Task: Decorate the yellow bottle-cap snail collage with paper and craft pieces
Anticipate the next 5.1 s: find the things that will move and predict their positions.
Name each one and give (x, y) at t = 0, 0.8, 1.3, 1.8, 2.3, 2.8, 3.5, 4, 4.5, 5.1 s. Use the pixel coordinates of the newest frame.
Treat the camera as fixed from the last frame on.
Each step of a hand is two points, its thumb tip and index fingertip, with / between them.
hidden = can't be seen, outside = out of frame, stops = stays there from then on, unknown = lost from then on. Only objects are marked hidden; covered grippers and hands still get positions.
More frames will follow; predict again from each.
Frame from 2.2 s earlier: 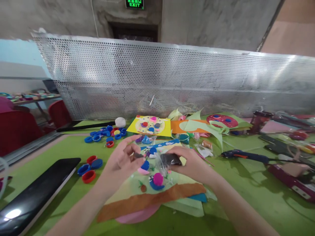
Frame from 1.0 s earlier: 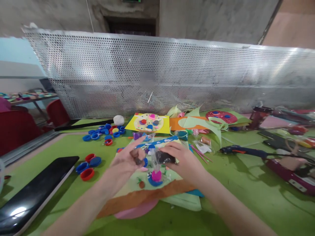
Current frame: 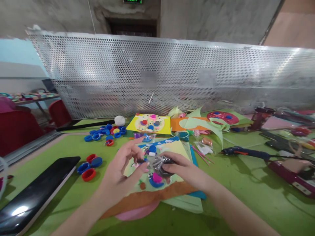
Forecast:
plastic bag of black clay: (161, 163) (161, 169) (165, 161) (162, 182) (164, 177) (160, 186) (115, 145) (114, 146) hidden hidden
small dark brown clay lump: (136, 160) (137, 167) hidden hidden hidden (141, 171) hidden hidden hidden hidden
left hand: (144, 162)/(145, 143) (153, 166)/(146, 136) (135, 145)/(133, 132) (155, 168)/(147, 181) (155, 169)/(146, 180) (155, 168)/(147, 180) (115, 140)/(114, 142) (116, 137)/(111, 132) (126, 142)/(127, 142) (139, 149)/(136, 138)
right hand: (161, 166)/(156, 164) (157, 177)/(151, 161) (156, 165)/(157, 162) (156, 167)/(157, 179) (159, 160)/(162, 172) (157, 168)/(157, 178) (170, 161)/(174, 149) (202, 139)/(203, 137) (205, 140)/(205, 145) (202, 138)/(203, 142)

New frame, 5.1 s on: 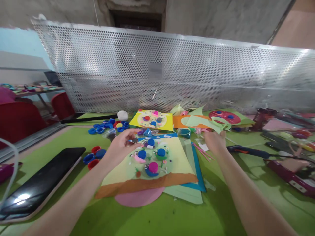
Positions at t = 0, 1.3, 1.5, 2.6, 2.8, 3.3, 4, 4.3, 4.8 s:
plastic bag of orange-brown clay: hidden (158, 157) (149, 150) (164, 161) (163, 161) (171, 151) (189, 147) stops
small dark brown clay lump: hidden hidden hidden (139, 166) (139, 165) (145, 164) (152, 163) (153, 167) (160, 157)
left hand: (142, 143)/(140, 133) (153, 153)/(147, 166) (145, 149)/(140, 161) (154, 164)/(158, 162) (154, 164)/(157, 165) (133, 130)/(131, 139) (159, 167)/(158, 166) (157, 168)/(154, 172) (159, 161)/(152, 168)
right hand: (203, 136)/(204, 139) (168, 149)/(173, 158) (176, 144)/(175, 140) (160, 162)/(170, 169) (161, 163)/(171, 168) (170, 147)/(174, 155) (161, 159)/(157, 152) (157, 167)/(159, 166) (167, 154)/(167, 159)

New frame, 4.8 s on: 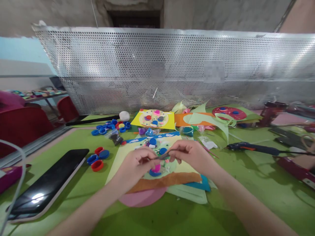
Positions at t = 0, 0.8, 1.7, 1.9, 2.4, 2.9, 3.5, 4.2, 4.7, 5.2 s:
small dark brown clay lump: (162, 157) (161, 153) (162, 154) (163, 161) (163, 163) (163, 161) (166, 162) (164, 161) (168, 162) (163, 166)
left hand: (160, 160)/(154, 168) (163, 159)/(161, 161) (163, 161)/(164, 164) (166, 168)/(164, 169) (166, 169)/(166, 168) (166, 168)/(167, 166) (166, 168)/(170, 164) (168, 169)/(170, 169) (168, 166)/(172, 163) (166, 171)/(166, 173)
right hand: (169, 153)/(169, 158) (166, 153)/(161, 141) (172, 146)/(167, 137) (162, 162)/(156, 155) (162, 162)/(156, 156) (162, 163)/(154, 155) (162, 166)/(155, 156) (161, 163)/(153, 157) (162, 165)/(155, 151) (167, 164)/(153, 156)

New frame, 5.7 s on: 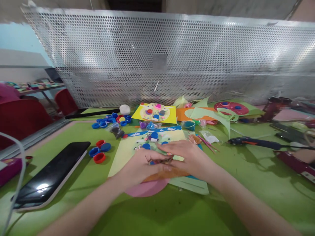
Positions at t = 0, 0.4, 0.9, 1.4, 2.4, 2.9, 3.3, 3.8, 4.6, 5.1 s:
small dark brown clay lump: (166, 159) (166, 154) (157, 148) (162, 148) (165, 155) (165, 155) (166, 150) (168, 154) (170, 152) (171, 148)
left hand: (172, 168)/(177, 164) (163, 149)/(167, 158) (168, 155)/(162, 153) (170, 151)/(171, 152) (166, 149)/(169, 154) (174, 161)/(175, 160) (159, 147)/(176, 149) (172, 154)/(171, 155) (171, 156)/(175, 161) (172, 160)/(176, 156)
right hand: (166, 161)/(153, 149) (172, 169)/(163, 133) (176, 157)/(164, 132) (167, 156)/(159, 137) (161, 164)/(156, 136) (167, 150)/(160, 148) (169, 147)/(166, 131) (167, 148)/(157, 146) (171, 144)/(163, 142) (173, 141)/(166, 132)

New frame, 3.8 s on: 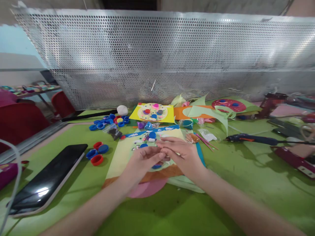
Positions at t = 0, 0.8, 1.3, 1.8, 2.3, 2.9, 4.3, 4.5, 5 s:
small dark brown clay lump: (164, 154) (166, 152) (167, 148) (164, 152) (167, 156) (166, 155) (169, 151) (167, 155) (173, 142)
left hand: (169, 154)/(168, 155) (167, 157)/(172, 161) (169, 161)/(173, 156) (170, 163)/(173, 154) (171, 164)/(173, 159) (170, 160)/(174, 156) (171, 162)/(174, 157) (173, 168)/(176, 158) (173, 165)/(170, 145)
right hand: (164, 148)/(154, 146) (167, 144)/(159, 143) (170, 141)/(162, 133) (167, 145)/(162, 130) (162, 153)/(156, 140) (165, 147)/(156, 144) (171, 141)/(161, 138) (163, 155)/(155, 141) (174, 135)/(167, 145)

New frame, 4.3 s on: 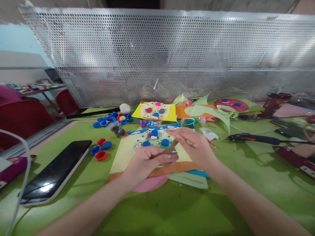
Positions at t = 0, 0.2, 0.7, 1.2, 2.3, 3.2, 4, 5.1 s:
plastic bag of black clay: (118, 130) (118, 130) (118, 130) (118, 130) (118, 130) (118, 130) (118, 130) (151, 145)
small dark brown clay lump: (171, 147) (169, 151) (175, 139) (166, 160) (164, 144) (168, 145) (181, 130) (171, 148)
left hand: (173, 157)/(176, 153) (175, 164)/(178, 154) (175, 160)/(172, 142) (174, 166)/(180, 149) (164, 146)/(163, 143) (160, 154)/(170, 145) (115, 124)/(105, 115) (151, 141)/(154, 138)
right hand: (173, 138)/(163, 135) (165, 151)/(157, 137) (176, 132)/(169, 141) (163, 154)/(171, 122) (179, 128)/(168, 124) (166, 136)/(159, 147) (179, 125)/(177, 125) (164, 151)/(163, 149)

